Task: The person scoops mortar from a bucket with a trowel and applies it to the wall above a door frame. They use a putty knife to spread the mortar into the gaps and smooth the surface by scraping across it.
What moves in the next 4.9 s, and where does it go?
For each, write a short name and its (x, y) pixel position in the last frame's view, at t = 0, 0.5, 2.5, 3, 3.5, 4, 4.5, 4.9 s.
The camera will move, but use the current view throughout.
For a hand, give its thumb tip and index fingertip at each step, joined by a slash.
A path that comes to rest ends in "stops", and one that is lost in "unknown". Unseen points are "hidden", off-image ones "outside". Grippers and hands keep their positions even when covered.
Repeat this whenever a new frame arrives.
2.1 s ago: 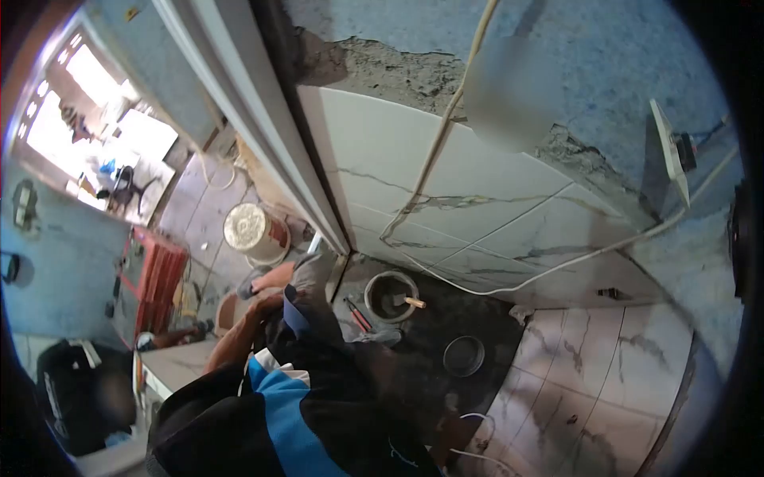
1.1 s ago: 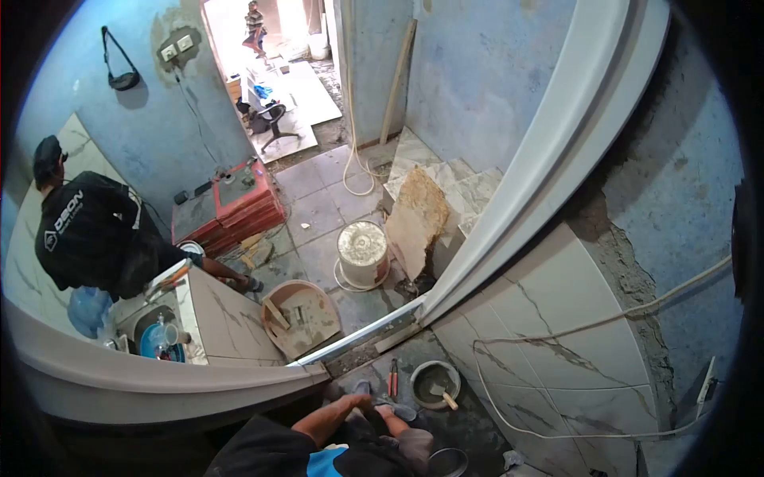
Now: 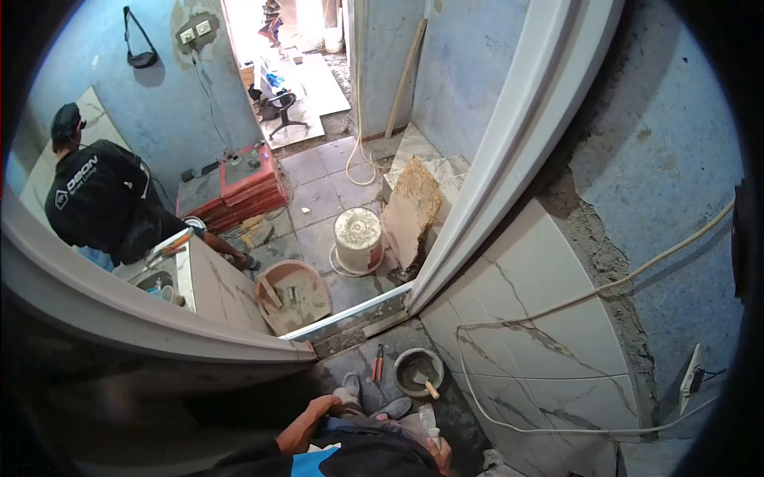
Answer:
wooden-handled trowel: (426, 383) (426, 383) (426, 383) (425, 380) (433, 379) (421, 377) (415, 379) (409, 384)
yellow-handled putty knife: (432, 430) (415, 436) (370, 397) (344, 409) (346, 398) stops
left hand: (323, 422)/(323, 418) (337, 400)/(337, 389) (375, 401)/(375, 404) (348, 413)/(343, 409) (351, 403)/(347, 401) stops
right hand: (427, 438)/(430, 442) (398, 419)/(405, 419) (381, 411)/(385, 401) (428, 385)/(430, 385) (433, 382)/(435, 384) (419, 383)/(421, 385) (416, 386)/(416, 388) (411, 389)/(411, 390)

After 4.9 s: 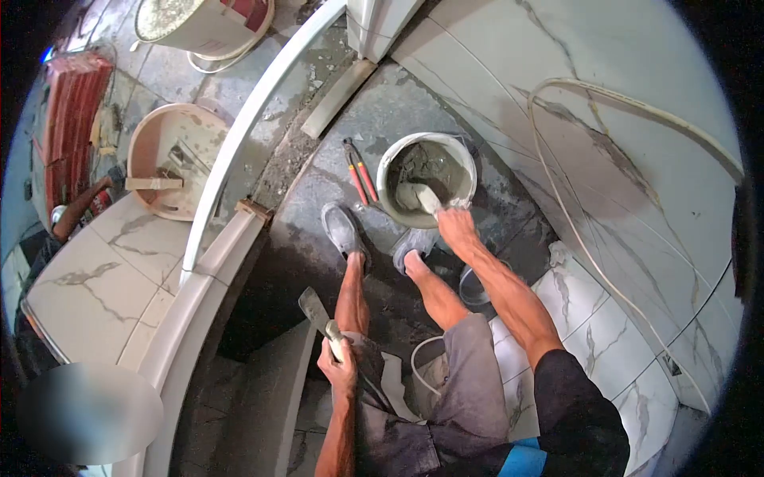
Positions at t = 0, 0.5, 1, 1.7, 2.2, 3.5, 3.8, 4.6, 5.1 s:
wooden-handled trowel: (433, 206) (490, 258) outside hidden hidden hidden hidden hidden hidden
yellow-handled putty knife: (331, 329) (354, 325) (492, 476) hidden hidden hidden hidden hidden hidden
left hand: (342, 338)/(337, 332) (368, 338)/(367, 329) outside/(512, 454) unknown
right hand: (440, 217)/(442, 217) (490, 283)/(495, 271) outside/(526, 470) unknown

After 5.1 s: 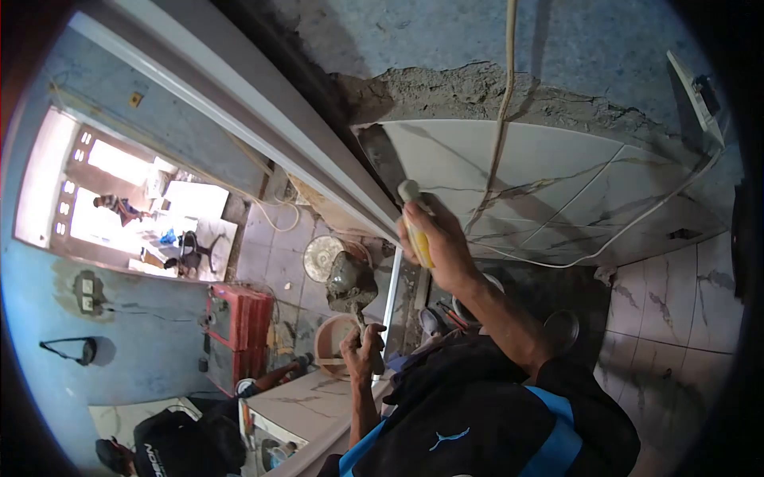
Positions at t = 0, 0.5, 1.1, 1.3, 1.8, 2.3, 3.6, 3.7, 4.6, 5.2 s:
wooden-handled trowel: (353, 301) (342, 303) (334, 305) (334, 305) (344, 299) (346, 302) (370, 294) (365, 292) (335, 306) (336, 308)
yellow-handled putty knife: (408, 191) (350, 185) (316, 190) (323, 188) (399, 175) (378, 141) (436, 257) (432, 257) (326, 181) (317, 184)
left hand: (372, 325)/(380, 330) (359, 327)/(370, 332) (352, 327)/(363, 333) (350, 328)/(362, 334) (358, 324)/(370, 330) (360, 329)/(371, 335) (381, 323)/(370, 335) (378, 322)/(366, 335) (354, 328)/(360, 337) (353, 327)/(360, 336)
right hand: (411, 207)/(403, 210) (363, 185)/(339, 210) (324, 190)/(307, 208) (332, 186)/(318, 207) (399, 189)/(408, 188) (390, 162)/(395, 135) (460, 272)/(448, 247) (458, 273)/(445, 248) (327, 185)/(310, 196) (314, 179)/(305, 202)

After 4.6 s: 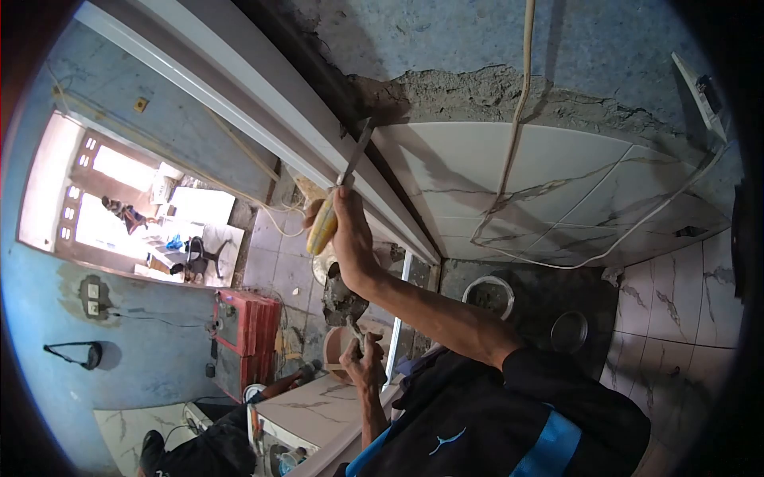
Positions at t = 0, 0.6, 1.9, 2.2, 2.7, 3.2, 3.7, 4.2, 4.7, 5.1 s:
wooden-handled trowel: (349, 311) (350, 313) (349, 306) (347, 306) (356, 299) (367, 295) (361, 297) (350, 310) (346, 309) (351, 304)
yellow-handled putty knife: (343, 184) (334, 187) (407, 148) (396, 125) (428, 105) (433, 260) (432, 209) (347, 198) (321, 181) (335, 186)
left hand: (368, 333)/(375, 341) (368, 332)/(374, 341) (368, 328)/(376, 336) (364, 329)/(373, 336) (374, 322)/(383, 331) (384, 321)/(384, 333) (379, 323)/(380, 332) (366, 326)/(371, 335) (363, 328)/(370, 339) (367, 323)/(373, 334)
right hand: (344, 188)/(326, 199) (331, 182)/(321, 205) (415, 165)/(423, 139) (410, 140)/(407, 110) (445, 132)/(449, 100) (458, 267)/(445, 246) (444, 228)/(442, 203) (355, 202)/(331, 216) (327, 185)/(303, 197) (343, 181)/(325, 206)

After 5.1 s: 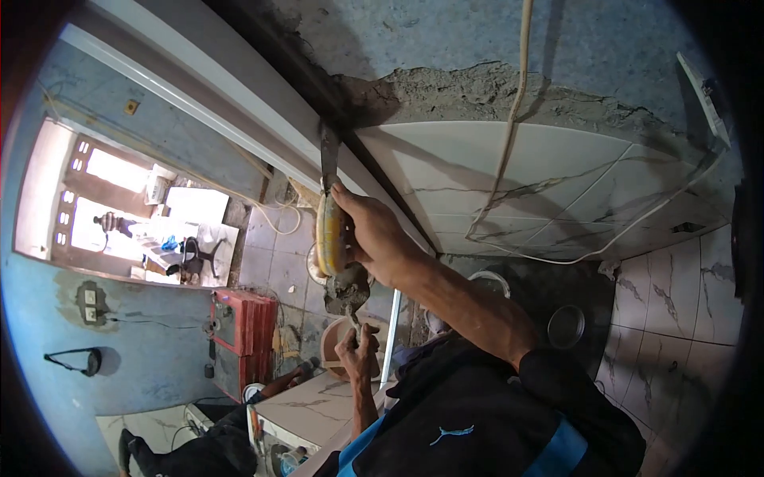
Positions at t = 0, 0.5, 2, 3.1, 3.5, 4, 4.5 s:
wooden-handled trowel: (349, 304) (352, 297) (352, 299) (351, 298) (360, 295) (363, 293) (384, 287)
yellow-handled putty knife: (330, 188) (417, 164) (408, 124) (401, 131) (423, 250) (428, 273) (434, 289)
left hand: (364, 324)/(371, 334) (370, 321)/(376, 330) (370, 320)/(377, 328) (368, 320)/(377, 328) (376, 319)/(377, 332) (379, 319)/(372, 334) (398, 318)/(389, 327)
right hand: (338, 183)/(320, 209) (420, 182)/(428, 167) (418, 142)/(429, 112) (415, 153)/(418, 119) (439, 262)/(434, 238) (437, 287)/(442, 263) (443, 307)/(444, 286)

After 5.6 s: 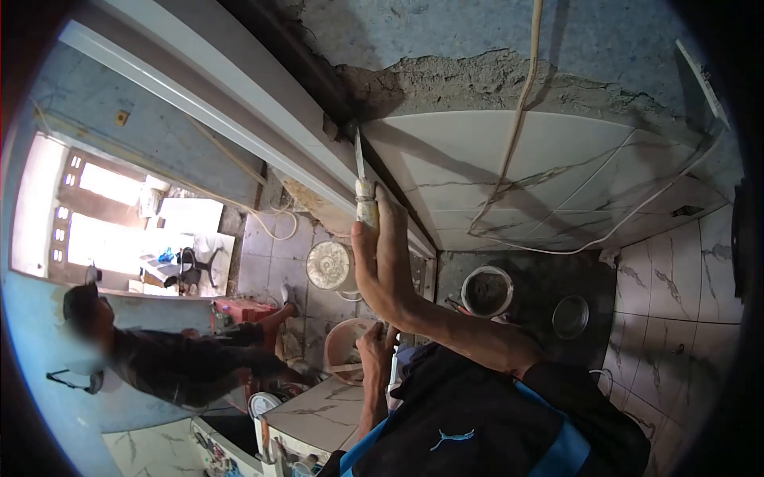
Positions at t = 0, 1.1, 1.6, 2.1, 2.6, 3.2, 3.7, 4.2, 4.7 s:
wooden-handled trowel: (393, 327) (380, 301) (376, 307) (376, 306) (371, 309) (373, 307) (383, 299) (385, 293) (387, 282)
yellow-handled putty knife: (364, 190) (416, 161) (399, 120) (397, 125) (384, 132) (421, 124) (430, 269) (425, 287) (449, 220)
left hand: (395, 325)/(389, 334) (392, 323)/(391, 335) (391, 327)/(391, 338) (391, 326)/(392, 338) (387, 328)/(386, 341) (388, 329)/(387, 341) (397, 322)/(399, 335) (404, 312)/(402, 329) (401, 307)/(405, 322)
right hand: (356, 229)/(380, 184) (433, 166)/(430, 166) (419, 109)/(417, 120) (425, 150)/(421, 123) (408, 150)/(405, 120) (456, 149)/(443, 119) (448, 286)/(441, 265) (440, 294)/(438, 275) (470, 245)/(463, 227)

